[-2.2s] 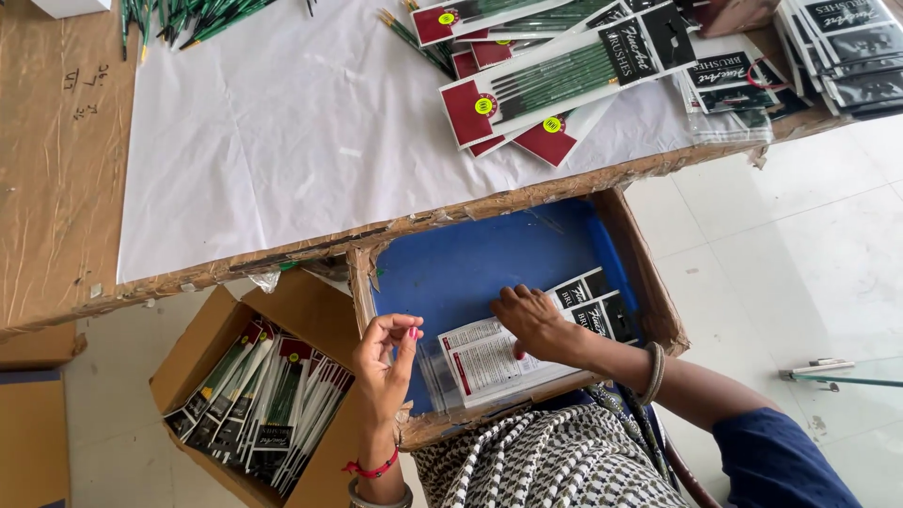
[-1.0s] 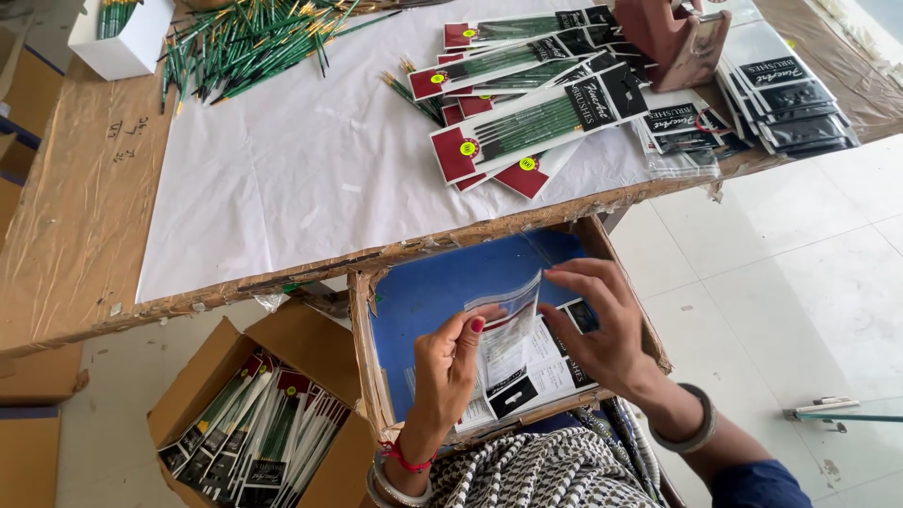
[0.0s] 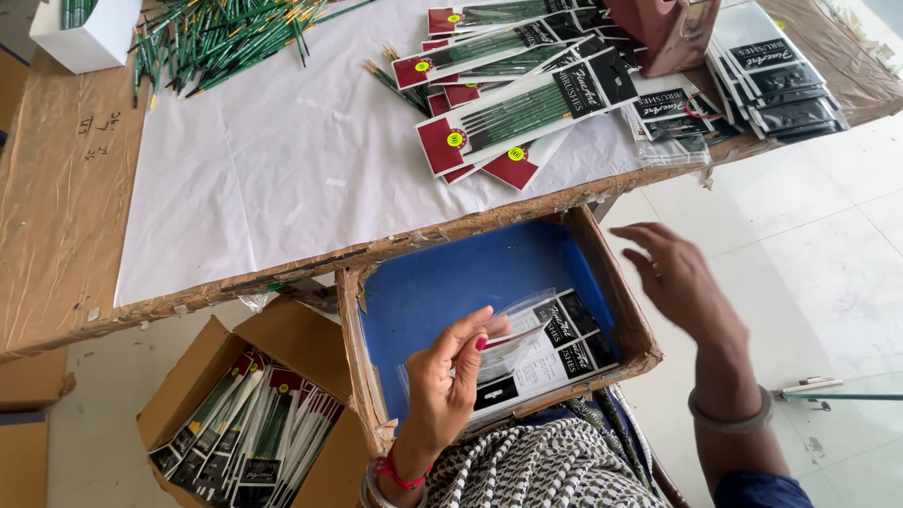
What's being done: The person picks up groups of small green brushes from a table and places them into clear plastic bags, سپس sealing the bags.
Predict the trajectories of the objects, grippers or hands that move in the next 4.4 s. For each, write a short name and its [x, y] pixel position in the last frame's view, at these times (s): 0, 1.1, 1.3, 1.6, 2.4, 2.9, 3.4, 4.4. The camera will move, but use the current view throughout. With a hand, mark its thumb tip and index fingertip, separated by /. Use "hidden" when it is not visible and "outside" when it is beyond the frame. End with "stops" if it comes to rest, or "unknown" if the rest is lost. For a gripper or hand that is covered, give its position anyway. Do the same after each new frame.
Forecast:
brush packet with red and black card: [508, 346] [501, 345] [500, 338] [562, 342] [557, 70] stops
brush packet with red and black card: [539, 356] [539, 356] [539, 356] [539, 356] [517, 343] [500, 328] [512, 354] [505, 365]
left hand: [480, 336]/[488, 311] [472, 335]/[465, 324] [463, 333]/[455, 324] [422, 336]/[423, 339] [410, 338]/[413, 339] [410, 376]/[402, 343] [491, 331]/[500, 319] [490, 343]/[493, 313]
right hand: [630, 259]/[618, 243] [518, 319]/[524, 304] [546, 296]/[543, 292] [551, 340]/[529, 318] [514, 367]/[493, 324] [518, 362]/[511, 346] [525, 345]/[539, 288] [616, 289]/[601, 262]

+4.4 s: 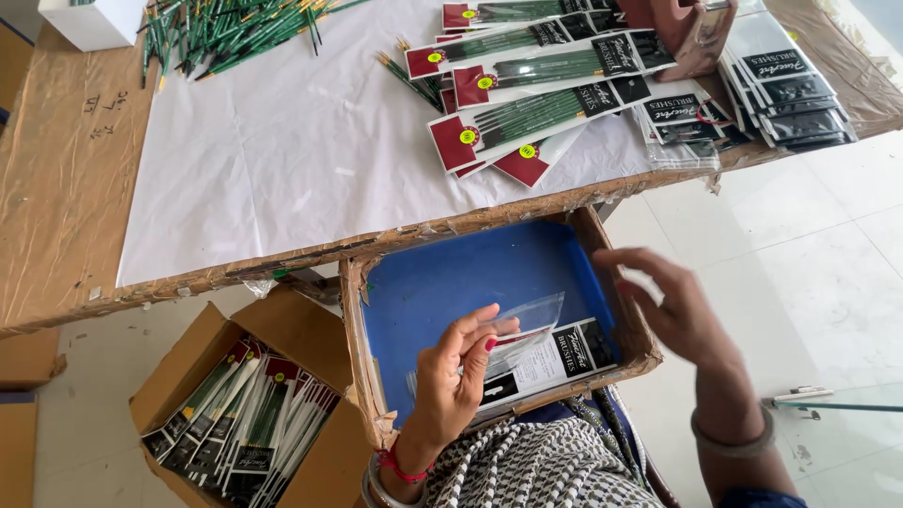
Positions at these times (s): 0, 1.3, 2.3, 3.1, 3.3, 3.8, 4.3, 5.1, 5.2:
brush packet with red and black card: [508, 353] [492, 347] hidden [532, 12] stops
brush packet with red and black card: [543, 363] [543, 363] [524, 362] [504, 342] [503, 341] [516, 362] [514, 352] [522, 356] [522, 355]
left hand: [490, 334]/[493, 305] [461, 346]/[452, 337] [402, 350]/[405, 353] [476, 329]/[479, 317] [477, 318]/[488, 314] [518, 338]/[519, 334] [488, 335]/[498, 314] [473, 362]/[481, 356] [470, 359]/[480, 353]
right hand: [616, 283]/[601, 257] [524, 334]/[525, 289] [525, 377]/[509, 337] [507, 355]/[496, 344] [543, 300]/[544, 268] [517, 343]/[507, 315] [640, 266]/[621, 239] [550, 333]/[544, 337] [549, 334]/[544, 339]

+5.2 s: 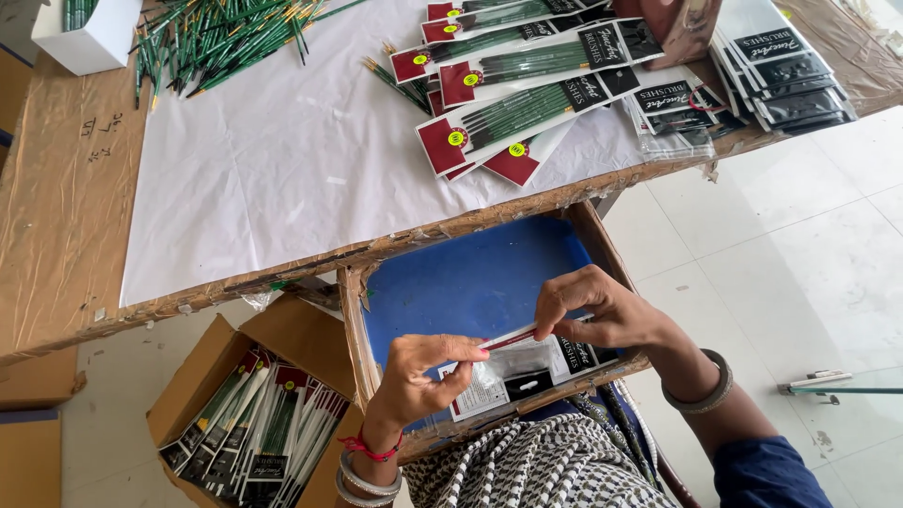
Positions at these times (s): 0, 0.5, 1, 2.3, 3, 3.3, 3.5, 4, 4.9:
brush packet with red and black card: [519, 356] [513, 347] [572, 87] [527, 64] stops
brush packet with red and black card: [543, 370] [543, 370] [543, 370] [497, 340] [488, 347] [507, 334] [483, 353] [468, 329] [462, 329]
left hand: [470, 361]/[480, 355] [471, 344]/[463, 334] [403, 351]/[410, 350] [421, 359]/[413, 331] [472, 313]/[476, 296] [497, 335]/[501, 312] [462, 328]/[470, 303] [436, 332]/[438, 319] [440, 330]/[428, 318]
right hand: [548, 333]/[543, 337] [537, 320]/[534, 296] [585, 116]/[569, 55] [506, 360]/[497, 347] [486, 315]/[464, 287] [526, 297]/[516, 284] [655, 223]/[646, 214] [505, 310]/[509, 308] [505, 306]/[508, 296]

